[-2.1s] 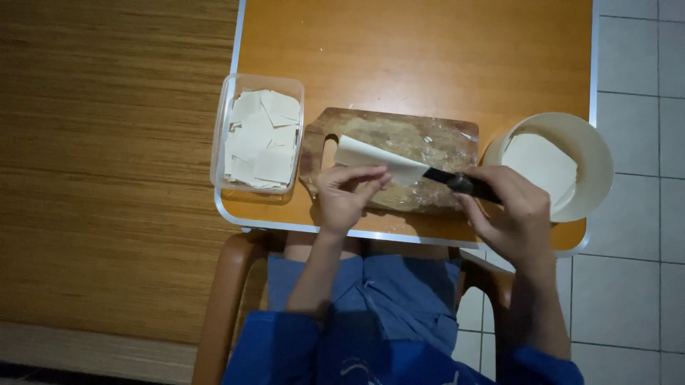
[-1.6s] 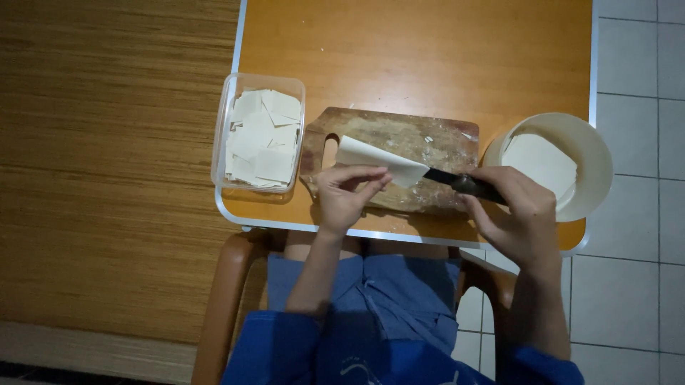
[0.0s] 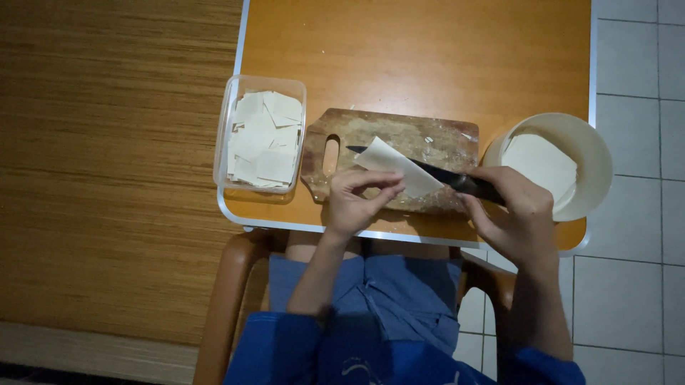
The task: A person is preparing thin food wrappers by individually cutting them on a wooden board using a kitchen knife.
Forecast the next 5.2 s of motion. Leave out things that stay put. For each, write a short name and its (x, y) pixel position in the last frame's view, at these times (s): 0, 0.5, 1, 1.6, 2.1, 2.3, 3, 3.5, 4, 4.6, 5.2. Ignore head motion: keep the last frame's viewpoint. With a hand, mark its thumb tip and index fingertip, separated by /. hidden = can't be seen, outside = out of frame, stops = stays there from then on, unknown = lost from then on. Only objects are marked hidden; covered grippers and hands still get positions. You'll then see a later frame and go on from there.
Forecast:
black-handled kitchen knife: (441, 175) (446, 171) (447, 169) (444, 169) (461, 164) (473, 151) (422, 159) stops
thin pale food wrapper: (396, 167) (400, 168) (410, 172) (416, 176) (409, 173) (399, 166) (372, 150) (378, 167) (380, 174) (409, 188) (431, 188)
left hand: (406, 188)/(401, 173) (406, 189)/(402, 178) (410, 193)/(411, 182) (417, 200)/(418, 187) (406, 193)/(412, 182) (399, 188)/(402, 179) (370, 170)/(358, 121) (374, 165)/(371, 133) (376, 161)/(378, 160) (394, 170)/(389, 159) (412, 187)/(420, 179)
right hand: (461, 192)/(466, 170) (470, 193)/(476, 173) (468, 191)/(478, 171) (467, 190)/(476, 173) (478, 188)/(493, 168) (490, 179)/(508, 162) (430, 177)/(444, 163) (430, 180)/(445, 167) (427, 171)/(430, 153) (421, 209)/(415, 200) (427, 191)/(433, 186)

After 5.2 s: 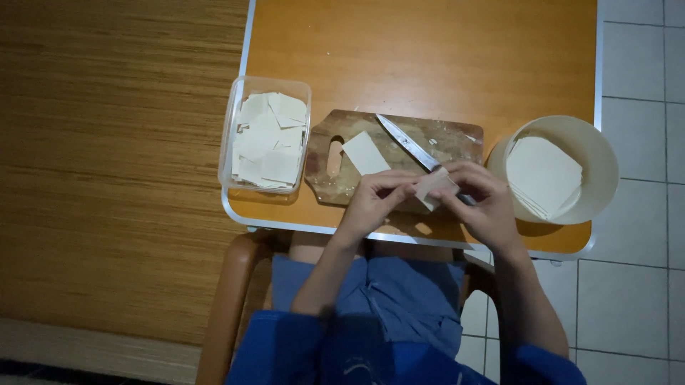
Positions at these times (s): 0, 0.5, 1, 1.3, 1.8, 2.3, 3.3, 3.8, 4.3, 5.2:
thin pale food wrapper: (435, 187) (440, 188) (436, 185) (431, 178) (437, 177) (439, 181) (439, 182) (440, 187) (438, 192) (424, 177)
left hand: (415, 186)/(424, 178) (423, 193)/(426, 176) (416, 186)/(416, 171) (413, 180)/(410, 167) (418, 186)/(412, 168) (420, 191)/(416, 173) (423, 186)/(420, 172) (425, 191)/(423, 181) (423, 192)/(419, 177) (410, 176)/(404, 165)
right hand: (430, 191)/(437, 186) (433, 186)/(437, 181) (433, 187)/(466, 167) (426, 190)/(435, 171) (439, 185)/(443, 172) (438, 187)/(443, 173) (424, 191)/(441, 159) (424, 197)/(444, 168) (418, 198)/(432, 171) (431, 189)/(437, 173)

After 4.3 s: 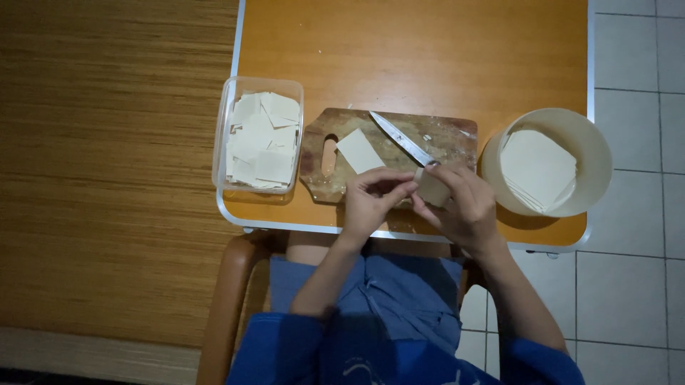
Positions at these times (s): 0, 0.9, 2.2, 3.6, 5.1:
thin pale food wrapper: (431, 186) (417, 171) (397, 156) (360, 130) (234, 145)
left hand: (417, 187)/(413, 171) (403, 171)/(397, 160) (385, 165)/(380, 157) (362, 150)/(342, 139) (227, 162)/(217, 152)
right hand: (412, 193)/(425, 165) (425, 183)/(430, 167) (438, 167)/(441, 153) (455, 191)/(461, 176) (443, 175)/(451, 162)

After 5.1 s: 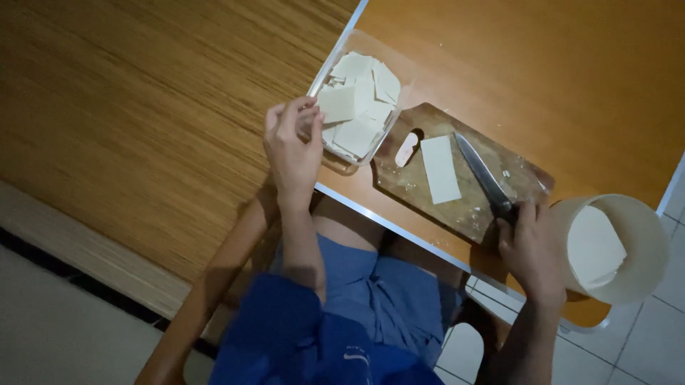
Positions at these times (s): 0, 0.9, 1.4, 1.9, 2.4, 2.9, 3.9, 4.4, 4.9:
black-handled kitchen knife: (491, 188) (508, 189) (536, 194) stops
thin pale wrapper strip: (440, 169) (443, 169) (457, 180) (481, 226) (495, 214) (506, 217) (510, 212) (507, 213) (503, 210)
left hand: (317, 116)/(314, 103) (428, 152)/(421, 135) (436, 158)/(434, 149) (464, 187)/(449, 173) (476, 199)/(459, 186) (478, 208)/(472, 198) (481, 206)/(483, 192) (482, 213)/(478, 200) (478, 212)/(477, 193)
right hand: (503, 220)/(515, 211) (499, 222)/(526, 198) (506, 211)/(526, 191) (511, 251)/(487, 232) (492, 229)/(497, 224) (503, 226)/(509, 222) (506, 226)/(541, 205) (506, 221)/(529, 206) (503, 221)/(522, 207)

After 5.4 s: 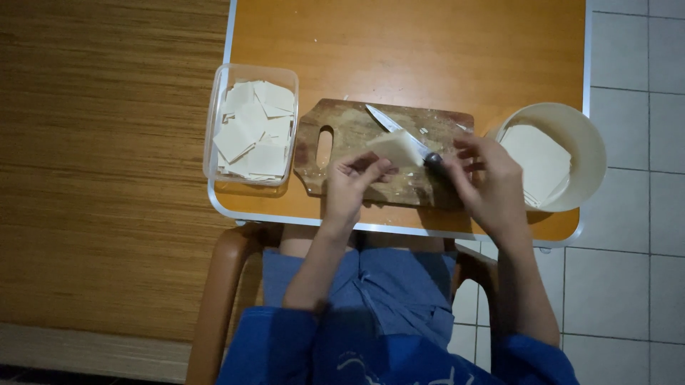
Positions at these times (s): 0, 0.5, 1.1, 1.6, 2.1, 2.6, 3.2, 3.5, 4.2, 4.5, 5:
black-handled kitchen knife: (422, 151) (417, 144) (433, 163) (437, 161) (489, 133) (417, 151) (413, 148) (413, 147) (413, 148) (404, 144) (404, 144)
thin pale wrapper strip: (396, 149) (349, 122) (341, 122) (401, 153) (389, 148) (351, 132) (235, 139) (235, 139) (235, 137) hidden hidden
left hand: (392, 158)/(386, 155) (354, 143)/(347, 147) (349, 142)/(344, 141) (403, 173)/(392, 158) (383, 164)/(370, 150) (351, 151)/(341, 145) (246, 154)/(242, 147) (249, 155)/(238, 147) (250, 159)/(239, 148) (247, 147)/(232, 130) (392, 153)/(394, 142)
right hand: (445, 160)/(456, 142) (438, 171)/(448, 154) (461, 198)/(470, 177) (454, 189)/(463, 166) (497, 163)/(517, 148) (429, 171)/(445, 157) (428, 167)/(440, 162) (428, 169)/(439, 160) (447, 170)/(455, 149) (561, 145)/(570, 137) (517, 173)/(550, 136)

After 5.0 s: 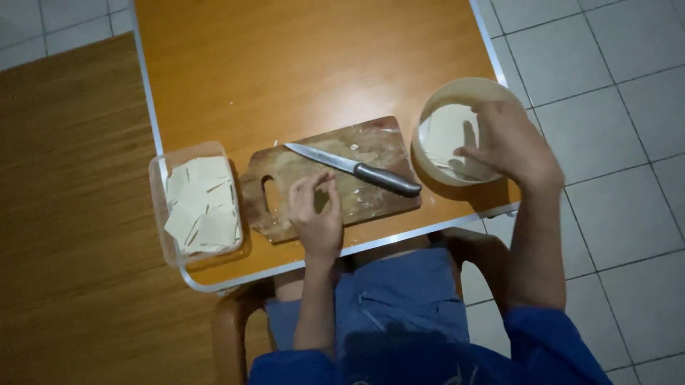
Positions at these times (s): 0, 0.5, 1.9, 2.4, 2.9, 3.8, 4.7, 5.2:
thin pale food wrapper: (449, 134) (448, 137) (392, 164) (365, 181) (348, 183) (353, 197) (354, 194) (346, 193)
left hand: (330, 182)/(326, 172) (327, 183)/(324, 172) (352, 203)/(352, 185) (357, 204)/(352, 191) (363, 203)/(347, 183) (340, 194)/(334, 180) (342, 191)/(333, 178) (328, 190)/(321, 187)
right hand: (456, 155)/(473, 111) (441, 168)/(465, 114) (419, 146)/(421, 145) (391, 175)/(392, 175) (360, 196)/(350, 192) (362, 189)/(359, 173) (362, 189)/(362, 172) (357, 215)/(354, 190)

